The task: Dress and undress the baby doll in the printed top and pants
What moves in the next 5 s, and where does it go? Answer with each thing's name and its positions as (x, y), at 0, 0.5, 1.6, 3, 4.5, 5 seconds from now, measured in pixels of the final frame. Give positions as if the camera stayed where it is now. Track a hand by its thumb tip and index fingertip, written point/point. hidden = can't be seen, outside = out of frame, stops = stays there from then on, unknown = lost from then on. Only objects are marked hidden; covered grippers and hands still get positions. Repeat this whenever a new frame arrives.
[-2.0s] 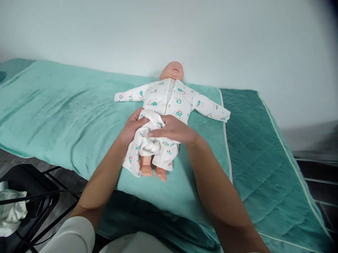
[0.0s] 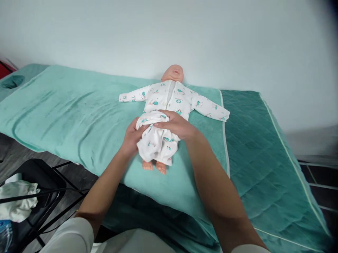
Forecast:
white printed baby pants: (157, 139) (159, 152) (158, 158) (157, 143) (159, 145) (160, 144)
left hand: (149, 123)/(147, 123) (153, 164)/(151, 167) (136, 149)/(135, 148) (140, 126)/(142, 121) (124, 107)/(123, 108) (145, 115)/(146, 116)
right hand: (153, 126)/(149, 120) (156, 141)/(151, 138) (151, 153)/(156, 145) (157, 127)/(160, 124) (221, 133)/(225, 127) (190, 135)/(185, 130)

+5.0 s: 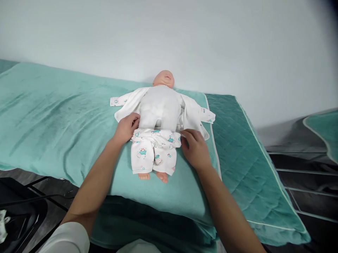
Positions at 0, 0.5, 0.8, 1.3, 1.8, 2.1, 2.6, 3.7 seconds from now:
white printed baby pants: (155, 149) (156, 149) (156, 147) (156, 145) (157, 149) (156, 155) (156, 161) (156, 138)
left hand: (139, 121)/(141, 122) (143, 119)/(142, 119) (144, 122)/(142, 115) (143, 127)/(142, 113) (145, 131)/(143, 119) (147, 133)/(146, 127) (147, 148)/(146, 144) (147, 103)/(143, 106)
right hand: (185, 139)/(180, 135) (179, 142)/(173, 141) (180, 143)/(175, 146) (175, 146)/(173, 140) (180, 136)/(179, 134) (175, 137)/(173, 139) (157, 152)/(161, 148) (179, 114)/(181, 113)

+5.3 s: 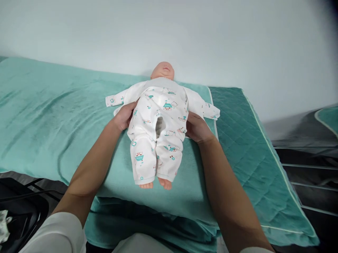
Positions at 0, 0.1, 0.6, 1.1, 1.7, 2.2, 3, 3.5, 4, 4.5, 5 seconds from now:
left hand: (143, 100)/(148, 105) (142, 100)/(147, 105) (142, 105)/(147, 106) (141, 101)/(147, 103) (141, 104)/(148, 103) (142, 104)/(148, 103) (143, 101)/(149, 101) (141, 101)/(142, 101) (145, 94)/(147, 96) (146, 86)/(145, 89) (148, 87)/(146, 89)
right hand: (179, 115)/(174, 117) (180, 115)/(175, 116) (175, 119)/(175, 120) (177, 112)/(176, 117) (180, 116)/(178, 117) (174, 114)/(174, 111) (174, 108)/(177, 104) (176, 111)/(178, 108) (176, 104)/(177, 103) (172, 93)/(177, 96) (173, 94)/(175, 96)

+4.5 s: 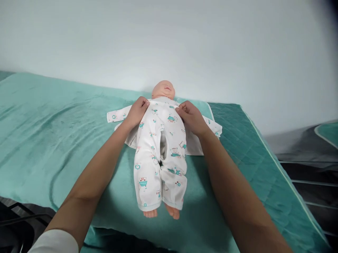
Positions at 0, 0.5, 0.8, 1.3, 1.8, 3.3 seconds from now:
white printed baby pants: (161, 151) (161, 150) (162, 145) (161, 143) stops
left hand: (148, 103)/(148, 106) (150, 104)/(149, 106) (147, 98)/(147, 100) (148, 103)/(155, 100) (143, 116)/(148, 106) unknown
right hand: (174, 111)/(179, 114) (175, 112)/(177, 113) (177, 105)/(180, 107) (176, 106)/(170, 104) (178, 122)/(174, 115) (176, 121)/(172, 117)

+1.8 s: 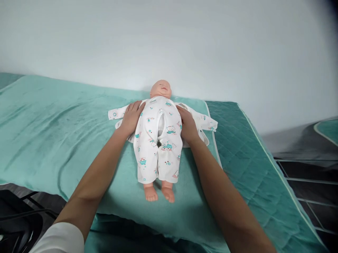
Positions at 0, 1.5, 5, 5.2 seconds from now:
right hand: (174, 119)/(171, 112) (172, 117)/(169, 115) (174, 110)/(166, 113) (174, 110)/(166, 113)

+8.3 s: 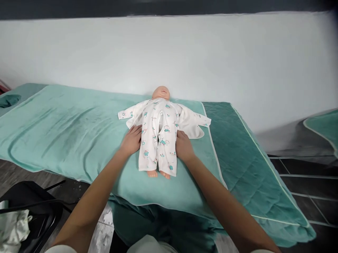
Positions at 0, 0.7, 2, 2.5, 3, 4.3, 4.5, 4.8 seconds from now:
white printed baby pants: (159, 136) (160, 135) (161, 146) stops
white printed baby top: (162, 115) (162, 115) (162, 120) (162, 119) (161, 126) stops
left hand: (143, 138)/(148, 133) (151, 137)/(151, 127) (128, 120)/(126, 123) (156, 125)/(155, 128) (158, 94)/(159, 89) (159, 101)/(161, 102) stops
right hand: (171, 139)/(168, 136) (168, 141)/(164, 133) (194, 129)/(197, 134) (169, 125)/(175, 132) (163, 102)/(167, 106) (164, 101)/(161, 102) (162, 103)/(161, 102) (162, 104)/(162, 103)

